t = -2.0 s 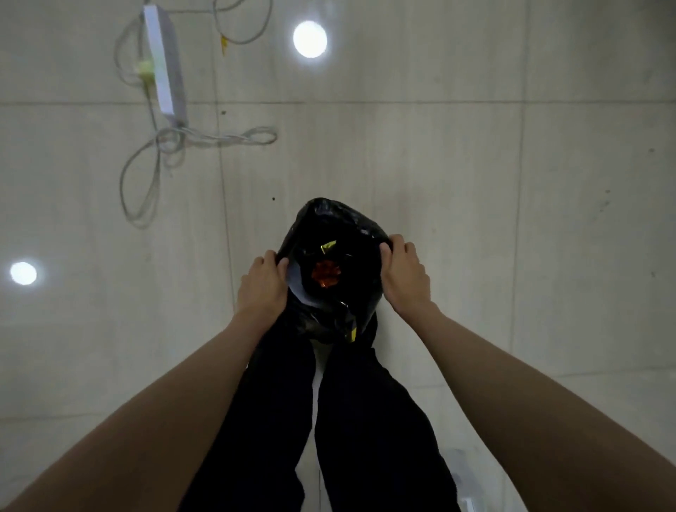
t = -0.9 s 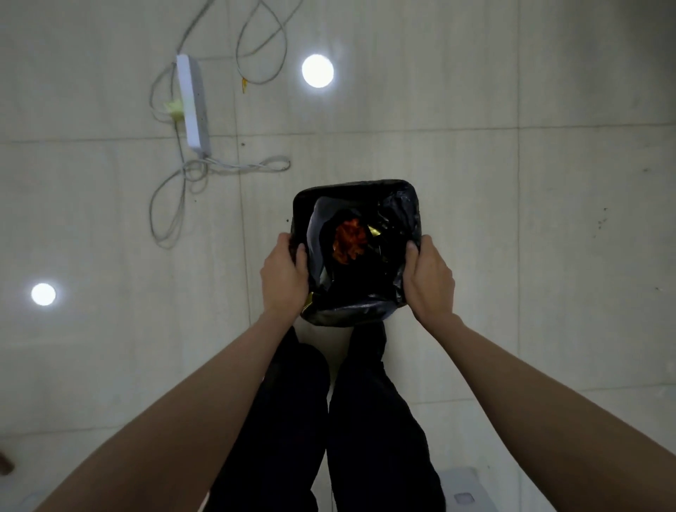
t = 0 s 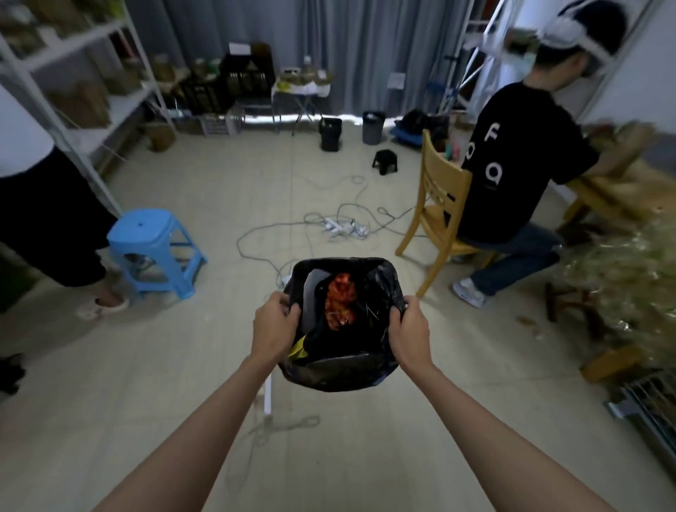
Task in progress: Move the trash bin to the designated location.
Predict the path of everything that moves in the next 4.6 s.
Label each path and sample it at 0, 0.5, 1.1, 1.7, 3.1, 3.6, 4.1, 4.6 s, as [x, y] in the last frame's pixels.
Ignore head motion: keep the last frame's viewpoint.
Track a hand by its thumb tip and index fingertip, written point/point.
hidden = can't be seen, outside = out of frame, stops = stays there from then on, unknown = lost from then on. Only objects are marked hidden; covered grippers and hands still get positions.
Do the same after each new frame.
black square trash bin: [340, 325] [367, 273] [401, 140] [378, 63] [416, 46] [429, 27] [437, 30] [428, 29]
black garbage bag with blue drawstring: [340, 319] [368, 253] [399, 128] [377, 48] [416, 42] [430, 25] [437, 28] [427, 28]
left hand: [294, 305]/[291, 306] [327, 236]/[324, 232] [360, 130]/[357, 129] [350, 50]/[347, 50] [404, 46]/[402, 45] [420, 27]/[419, 27] [425, 32]/[423, 32] [414, 33]/[411, 34]
right hand: [396, 308]/[397, 307] [422, 245]/[421, 239] [430, 128]/[429, 123] [404, 50]/[405, 46] [437, 44]/[438, 42] [450, 28]/[451, 28] [452, 31]/[452, 31] [437, 31]/[436, 32]

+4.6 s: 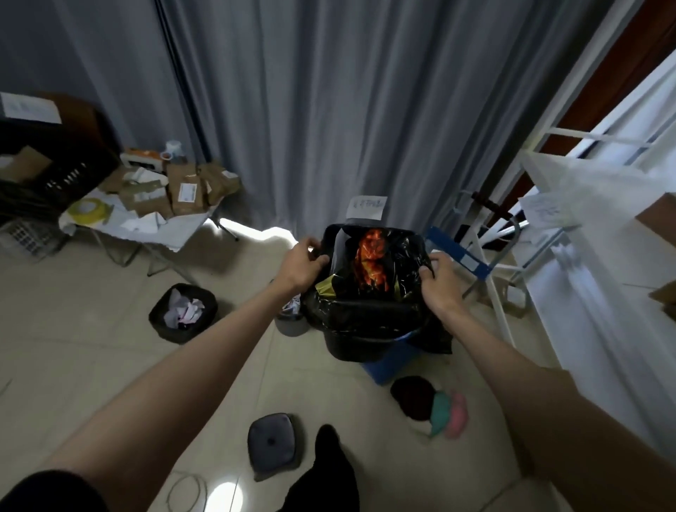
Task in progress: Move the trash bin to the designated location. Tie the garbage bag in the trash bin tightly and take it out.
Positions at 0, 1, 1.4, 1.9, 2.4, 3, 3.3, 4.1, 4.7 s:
black square trash bin: [368, 298] [324, 177] [298, 184] [295, 234] [313, 301] [297, 303] [298, 308] [301, 320] [301, 320]
black garbage bag with blue drawstring: [369, 280] [315, 207] [296, 213] [301, 258] [316, 314] [301, 307] [304, 308] stops
left hand: [326, 256]/[320, 250] [286, 203]/[279, 200] [268, 207]/[262, 203] [280, 243]/[281, 240] [296, 303]/[298, 299] [283, 299]/[284, 294] [287, 297]/[287, 293] [286, 301]/[287, 301] [283, 308]/[281, 306]
right hand: [424, 267]/[424, 259] [346, 191]/[343, 187] [326, 203]/[325, 199] [334, 259]/[340, 255] [340, 319]/[344, 313] [323, 310]/[324, 302] [325, 306]/[326, 301] [328, 310]/[328, 313] [324, 326]/[324, 327]

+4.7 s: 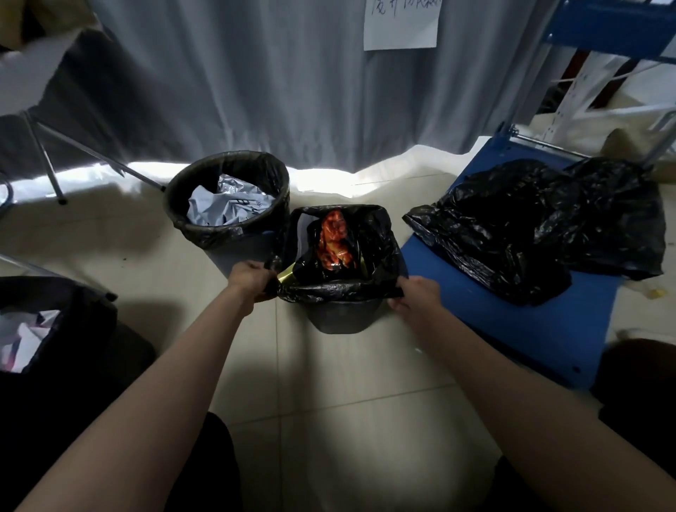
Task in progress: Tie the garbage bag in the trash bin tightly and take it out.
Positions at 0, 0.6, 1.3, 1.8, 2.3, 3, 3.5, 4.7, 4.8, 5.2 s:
black garbage bag with blue drawstring: [340, 257] [344, 256] [353, 249] [341, 255] [350, 269] [356, 278] [353, 273] [353, 268] stops
left hand: [279, 271]/[273, 268] [392, 277]/[389, 266] [380, 277]/[379, 283] [304, 226]/[290, 216] [291, 253]/[294, 237] [293, 223]/[290, 235] [299, 241]/[294, 237] [286, 295]/[280, 278] [278, 276]/[273, 260] [357, 249]/[332, 231]
right hand: [395, 286]/[399, 287] [399, 277]/[401, 277] [402, 235]/[406, 230] [380, 243]/[385, 223] [396, 239]/[407, 240] [397, 230]/[400, 232] [384, 207]/[381, 200] [426, 270]/[419, 269] [425, 256]/[418, 250] [434, 223]/[440, 216]

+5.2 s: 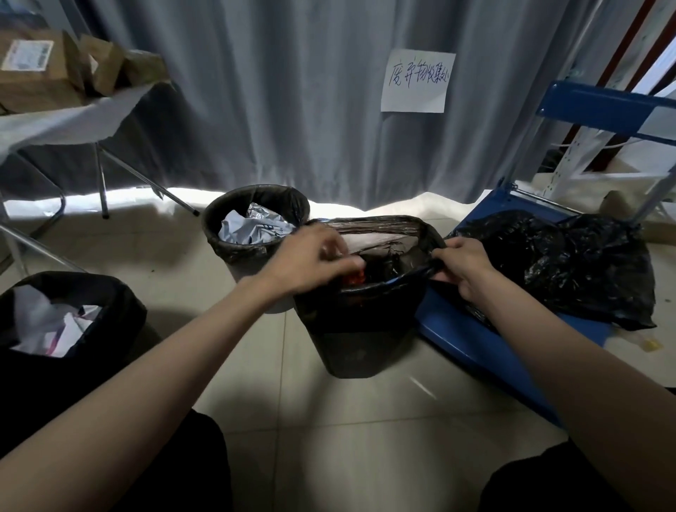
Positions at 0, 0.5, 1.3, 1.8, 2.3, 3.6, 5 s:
left hand: [363, 267]/[344, 253] [372, 258]/[358, 249] [382, 233]/[381, 234] [396, 215]/[398, 216] [397, 214]/[394, 213] [375, 237]/[365, 245] [317, 198]/[318, 202]
right hand: [431, 255]/[436, 249] [414, 234]/[423, 226] [395, 258]/[402, 260] [381, 244]/[378, 237] [378, 250]/[376, 251] [389, 293]/[398, 290] [345, 241]/[353, 241]

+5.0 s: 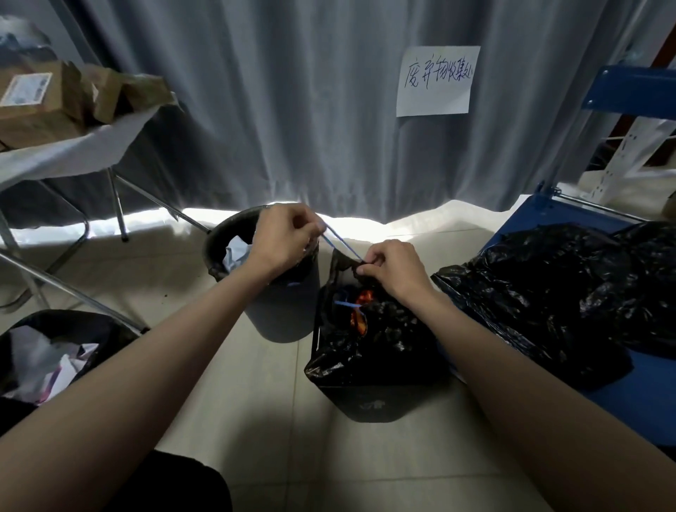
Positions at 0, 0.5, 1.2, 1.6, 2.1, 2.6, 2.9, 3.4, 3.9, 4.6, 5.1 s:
left hand: [320, 226]/[321, 230] [349, 218]/[345, 220] [323, 301]/[318, 301] [361, 256]/[342, 254] [349, 241]/[335, 251] [331, 226]/[319, 238] [334, 231]/[320, 242] [328, 217]/[316, 229] [330, 214]/[320, 225] [365, 204]/[364, 205] [352, 247]/[350, 240]
right hand: [356, 271]/[365, 272] [338, 247]/[339, 248] [376, 228]/[373, 234] [337, 223]/[333, 226] [361, 281]/[359, 277] [343, 294]/[352, 287] [360, 297]/[355, 289] [364, 254]/[362, 256] [360, 242]/[358, 246] [363, 224]/[350, 224] [361, 224]/[351, 249]

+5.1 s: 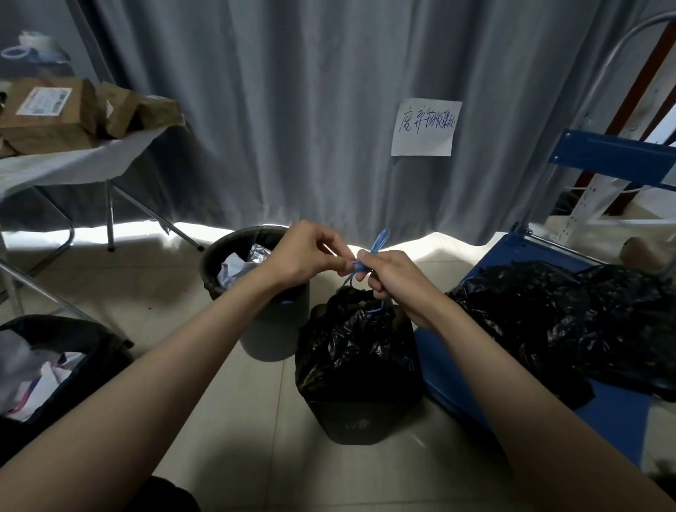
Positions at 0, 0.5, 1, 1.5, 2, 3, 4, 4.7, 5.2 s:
black garbage bag with blue drawstring: [358, 345] [359, 347] [359, 345] [361, 347] [362, 348] [358, 345] [353, 355] [375, 368] [384, 371]
left hand: [351, 269]/[350, 263] [330, 288]/[332, 279] [371, 288]/[364, 290] [378, 284]/[368, 278] [374, 278]/[367, 281] [353, 254]/[350, 262] [343, 352]/[325, 330] [368, 333]/[347, 340] [374, 342]/[374, 291]
right hand: [360, 249]/[350, 271] [372, 269]/[366, 268] [365, 260]/[362, 263] [373, 259]/[369, 275] [379, 274]/[370, 279] [368, 265]/[380, 292] [355, 334]/[356, 308] [373, 315]/[371, 309] [398, 327]/[400, 308]

